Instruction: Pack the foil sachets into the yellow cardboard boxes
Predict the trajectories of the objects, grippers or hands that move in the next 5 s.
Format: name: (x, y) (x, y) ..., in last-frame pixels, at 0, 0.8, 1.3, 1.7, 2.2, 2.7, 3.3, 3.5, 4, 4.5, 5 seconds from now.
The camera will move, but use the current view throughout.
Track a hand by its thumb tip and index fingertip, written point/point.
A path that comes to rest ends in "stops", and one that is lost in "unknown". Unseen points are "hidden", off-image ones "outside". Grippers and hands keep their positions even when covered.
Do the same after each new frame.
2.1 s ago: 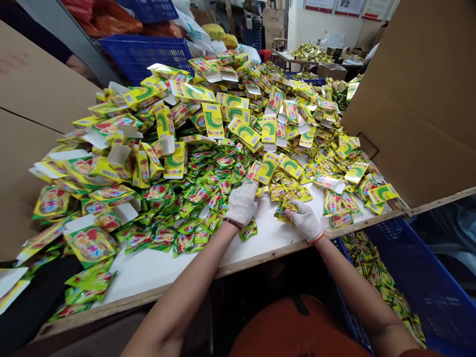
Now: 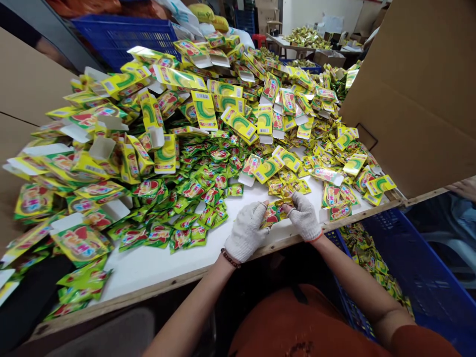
yellow cardboard box: (269, 215) (272, 217) (270, 227) (269, 226) (269, 230) (269, 230) (270, 228) (270, 228) (406, 238) hidden hidden
bunch of foil sachets: hidden hidden hidden hidden hidden hidden hidden hidden (247, 219) (250, 220) (270, 221)
left hand: (268, 222)/(267, 203) (274, 222)/(270, 203) (267, 220)/(261, 213) (265, 218)/(258, 205) (262, 215)/(264, 219) (263, 215)/(263, 223) (261, 221)/(265, 222) (262, 226)/(268, 221) (246, 224)/(244, 216) (248, 215)/(244, 218) (263, 214)/(264, 220)
right hand: (281, 207)/(280, 200) (281, 223)/(275, 225) (277, 214)/(276, 208) (271, 213)/(270, 207) (270, 214)/(271, 219) (272, 215)/(270, 217) (274, 216)/(269, 217) (273, 223)/(267, 222) (300, 188)/(298, 189) (289, 199)/(292, 191) (278, 221)/(272, 213)

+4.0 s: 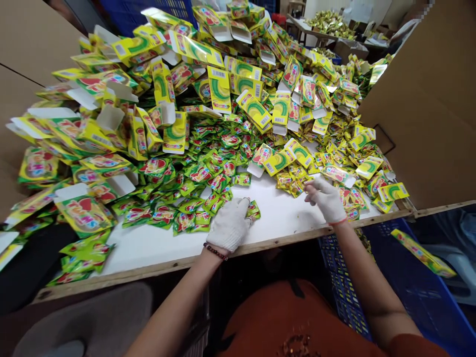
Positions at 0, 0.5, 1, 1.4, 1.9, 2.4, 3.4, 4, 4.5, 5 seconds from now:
yellow cardboard box: (277, 162) (277, 162) (277, 162) (277, 162) (282, 162) (266, 187) (277, 208) (280, 215) (273, 220) (272, 222)
bunch of foil sachets: (252, 210) (256, 211) (277, 215) (286, 205) (301, 195) (301, 198) (284, 200) hidden hidden hidden
left hand: (251, 215)/(250, 206) (255, 206)/(250, 209) (272, 207)/(271, 213) (282, 200)/(280, 201) (278, 173)/(278, 157) (266, 205)/(263, 181) (275, 212)/(275, 199) (278, 216)/(280, 195) (273, 214)/(268, 210) (268, 209)/(266, 207)
right hand: (312, 185)/(308, 186) (296, 195)/(300, 187) (285, 216)/(279, 207) (286, 207)/(284, 198) (301, 199)/(301, 194) (302, 196)/(301, 191) (286, 204)/(281, 198) (278, 218)/(279, 223) (280, 210)/(281, 207) (277, 206)/(278, 207)

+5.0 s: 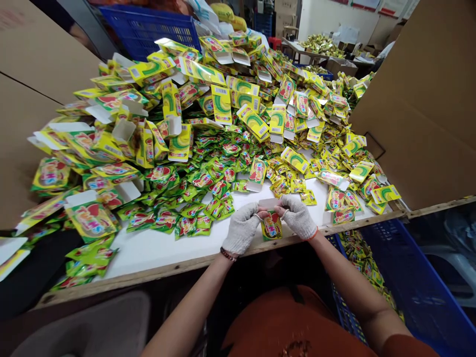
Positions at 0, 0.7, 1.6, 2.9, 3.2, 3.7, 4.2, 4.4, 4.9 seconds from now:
yellow cardboard box: (270, 223) (264, 245) (267, 225) (429, 265) hidden hidden hidden hidden hidden
yellow cardboard box: (257, 173) (257, 173) (257, 173) (257, 173) (257, 173) (257, 173) (257, 171) (259, 170) (271, 201)
bunch of foil sachets: hidden hidden hidden (216, 206) (224, 206) (262, 204) (282, 203) (282, 200) (294, 193)
left hand: (266, 211)/(264, 210) (262, 208)/(262, 203) (263, 215)/(263, 212) (219, 210)/(214, 205) (228, 211)/(220, 203) (259, 208)/(252, 212) (259, 192)/(265, 189) (253, 178)/(265, 174) (269, 205)/(270, 192)
right hand: (275, 208)/(276, 209) (267, 207)/(262, 207) (276, 211)/(274, 210) (294, 186)/(294, 190) (280, 190)/(282, 189) (268, 203)/(270, 210) (277, 198)/(279, 201) (283, 193)/(284, 199) (296, 187)/(295, 193)

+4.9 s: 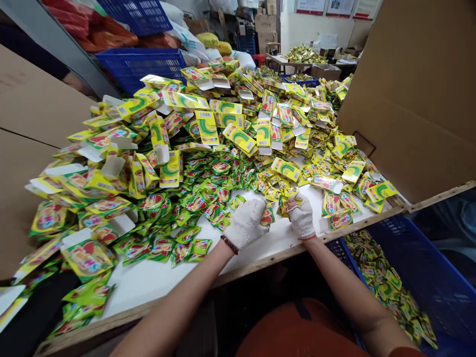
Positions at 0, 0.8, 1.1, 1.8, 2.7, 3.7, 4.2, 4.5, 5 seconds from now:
yellow cardboard box: (266, 214) (261, 224) (265, 225) (268, 230) (256, 241) (259, 244) (262, 240) (400, 236) hidden
bunch of foil sachets: (287, 203) (276, 216) (276, 220) hidden hidden hidden hidden hidden hidden
bunch of foil sachets: hidden hidden hidden hidden hidden hidden hidden (239, 203) (241, 218)
left hand: (264, 218)/(263, 205) (263, 228)/(260, 216) (264, 231)/(263, 216) (265, 233)/(266, 218) (253, 236)/(249, 227) (251, 234)/(252, 233) (256, 228)/(255, 224) (237, 204)/(237, 201) (240, 209)/(237, 212)
right hand: (288, 198)/(288, 203) (275, 215)/(276, 215) (275, 220)/(277, 224) (274, 228)/(269, 231) (265, 228)/(265, 222) (259, 228)/(258, 232) (270, 225)/(266, 224) (306, 186)/(293, 191) (292, 198)/(294, 198)

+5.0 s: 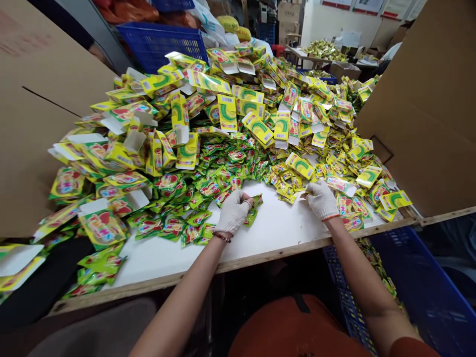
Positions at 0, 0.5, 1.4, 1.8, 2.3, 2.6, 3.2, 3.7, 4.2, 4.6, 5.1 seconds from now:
yellow cardboard box: (300, 166) (300, 166) (281, 186) (271, 212) (279, 227) (282, 227) (284, 226) (282, 224) (279, 231) (280, 234) (282, 235)
bunch of foil sachets: (253, 208) (278, 213) (301, 199) (308, 205) (290, 223) (287, 218) hidden hidden hidden hidden hidden
left hand: (253, 199)/(249, 201) (281, 212)/(269, 211) (281, 203)/(275, 191) (285, 219)/(270, 208) (277, 227)/(277, 214) (281, 225)/(279, 217) (285, 224)/(282, 215) (279, 221)/(272, 208) (275, 221)/(271, 216) (275, 218)/(275, 220) (275, 232)/(282, 228)
right hand: (304, 195)/(306, 196) (281, 208)/(289, 211) (298, 194)/(289, 194) (309, 199)/(305, 198) (289, 217)/(294, 222) (286, 215)/(288, 219) (285, 230)/(278, 229) (295, 212)/(293, 206) (282, 216)/(279, 207) (281, 217)/(279, 218) (285, 230)/(278, 227)

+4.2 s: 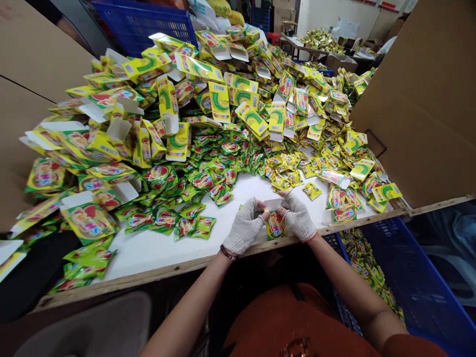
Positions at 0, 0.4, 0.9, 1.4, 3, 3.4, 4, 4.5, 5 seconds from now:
yellow cardboard box: hidden hidden hidden hidden (275, 145) (273, 146) (270, 210) stops
bunch of foil sachets: hidden hidden hidden (251, 212) hidden (286, 161) (296, 199) (283, 203) hidden
left hand: (269, 213)/(266, 209) (269, 209)/(269, 212) (269, 224)/(276, 220) (248, 212)/(249, 203) (264, 191)/(264, 191) (261, 191)/(260, 180) (275, 215)/(268, 202) (273, 216)/(272, 207) (272, 213)/(268, 199)
right hand: (277, 208)/(274, 200) (275, 209)/(273, 210) (279, 221)/(273, 219) (294, 176)/(289, 182) (277, 138)/(277, 138) (282, 155)/(283, 158) (295, 195)/(294, 195) (282, 205)/(281, 208) (281, 215)/(275, 216)

